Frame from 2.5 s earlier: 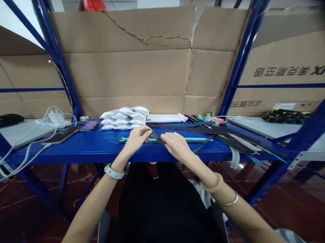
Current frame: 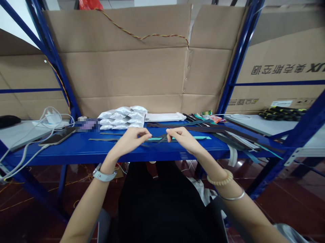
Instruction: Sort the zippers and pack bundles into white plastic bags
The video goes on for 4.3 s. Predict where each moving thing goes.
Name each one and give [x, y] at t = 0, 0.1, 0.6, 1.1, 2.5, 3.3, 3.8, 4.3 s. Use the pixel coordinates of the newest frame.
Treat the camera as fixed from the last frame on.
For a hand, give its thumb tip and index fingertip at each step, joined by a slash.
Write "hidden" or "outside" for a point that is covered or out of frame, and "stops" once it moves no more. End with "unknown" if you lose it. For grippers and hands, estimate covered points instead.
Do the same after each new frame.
gray zipper: [155, 140] [160, 139] [159, 139] [159, 124] [161, 139] stops
dark brown zipper: [180, 126] [180, 126] [180, 126] hidden [186, 127] [195, 132] [192, 136] [191, 135]
left hand: [151, 135]/[151, 140] [157, 139]/[157, 143] [158, 140]/[157, 143] [122, 126]/[119, 129] [125, 134]/[126, 135] [148, 129]/[149, 136] [157, 138]/[152, 143] [159, 138]/[154, 144]
right hand: [167, 130]/[170, 143] [164, 132]/[166, 145] [162, 139]/[163, 133] [197, 120]/[203, 113] [159, 127]/[161, 126] [168, 131]/[166, 132] [159, 142]/[158, 142] [159, 143]/[160, 146]

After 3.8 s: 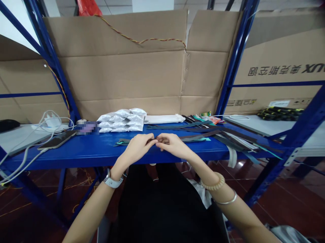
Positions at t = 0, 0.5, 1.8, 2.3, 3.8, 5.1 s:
dark brown zipper: [190, 138] [189, 137] [151, 135] [159, 140] [157, 140] [163, 127]
left hand: [156, 140]/[151, 145] [158, 140]/[153, 146] [118, 127]/[114, 126] [160, 142]/[158, 144] [153, 140]/[151, 143] [116, 130]/[114, 132]
right hand: [158, 144]/[157, 144] [158, 145]/[159, 148] [188, 126]/[194, 134] [166, 130]/[169, 145] [159, 141]/[161, 137] [208, 121]/[210, 117]

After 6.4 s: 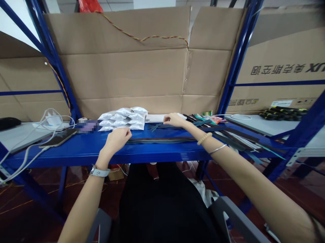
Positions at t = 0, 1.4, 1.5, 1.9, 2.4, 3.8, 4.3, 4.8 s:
dark teal zipper: [184, 127] [187, 137] [187, 135] [154, 124] [148, 122] [119, 148] [119, 148] [161, 139]
left hand: [130, 133]/[129, 137] [158, 137]/[155, 141] [155, 135]/[152, 138] [124, 121]/[123, 126] [100, 119]/[97, 126] [160, 141]/[157, 144] [159, 142]/[156, 144] [154, 139]/[151, 143]
right hand: [165, 124]/[165, 124] [164, 141]/[167, 145] [165, 140]/[169, 145] [184, 128]/[190, 134] [197, 124]/[203, 129] [163, 138]/[163, 132] [164, 140]/[164, 133] [171, 135]/[171, 129]

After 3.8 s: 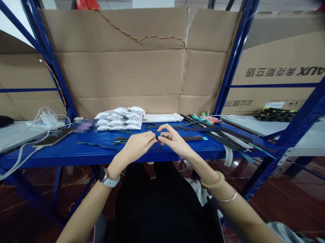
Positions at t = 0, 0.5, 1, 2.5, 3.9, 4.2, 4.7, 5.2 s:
dark teal zipper: [114, 147] [114, 148] [157, 138] stops
dark teal zipper: hidden hidden hidden [184, 126] [187, 132] [185, 133] [155, 130] [144, 120]
left hand: [156, 141]/[153, 143] [155, 142]/[152, 144] [150, 139]/[147, 143] [123, 133]/[121, 138] [147, 131]/[142, 138] [153, 135]/[150, 143] [138, 127]/[134, 134] [95, 116]/[90, 126]
right hand: [159, 138]/[159, 132] [160, 140]/[159, 132] [166, 135]/[167, 128] [158, 126]/[157, 125] [160, 138]/[159, 137] [155, 142]/[152, 147] [170, 133]/[170, 139] [194, 123]/[199, 129]

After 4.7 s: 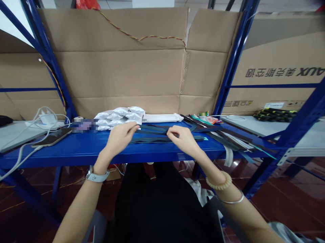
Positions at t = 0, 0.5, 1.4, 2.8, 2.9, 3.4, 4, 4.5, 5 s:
dark teal zipper: [155, 130] [144, 120] [160, 138] [161, 124] [162, 125] [156, 141] stops
navy zipper: hidden hidden hidden hidden hidden [171, 128] [181, 131] [191, 133] [186, 135]
left hand: [138, 127]/[134, 134] [94, 116]/[89, 126] [159, 140]/[157, 142] [114, 130]/[112, 133] [116, 132]/[113, 136] [119, 136]/[116, 139] [124, 137]/[123, 139] [142, 132]/[141, 138] [154, 137]/[148, 142]
right hand: [170, 134]/[170, 139] [194, 123]/[199, 130] [168, 127]/[169, 144] [210, 118]/[217, 109] [209, 118]/[216, 108] [183, 126]/[181, 124] [159, 131]/[157, 133] [163, 130]/[162, 131] [156, 145]/[157, 144]

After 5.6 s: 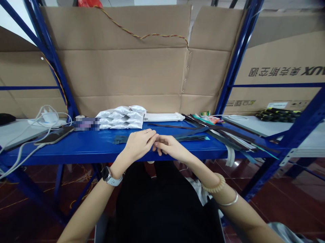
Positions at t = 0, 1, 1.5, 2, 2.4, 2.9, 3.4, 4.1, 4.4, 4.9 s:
navy zipper: [188, 135] [152, 126] [147, 121] [149, 135] [162, 137] [161, 138] [162, 138] [164, 124] [162, 137] [162, 137]
left hand: [156, 136]/[153, 141] [131, 121]/[126, 127] [100, 118]/[97, 123] [132, 125]/[131, 119] [162, 140]/[158, 142] [158, 140]/[157, 142] [156, 139]/[153, 141] [118, 129]/[114, 133] [121, 137]/[114, 140] [124, 144]/[122, 142]
right hand: [155, 143]/[153, 146] [175, 132]/[181, 137] [196, 124]/[200, 129] [176, 124]/[179, 137] [166, 130]/[171, 144] [161, 140]/[170, 145] [166, 137]/[176, 143] [211, 118]/[220, 123] [204, 123]/[210, 127] [165, 126]/[163, 126]

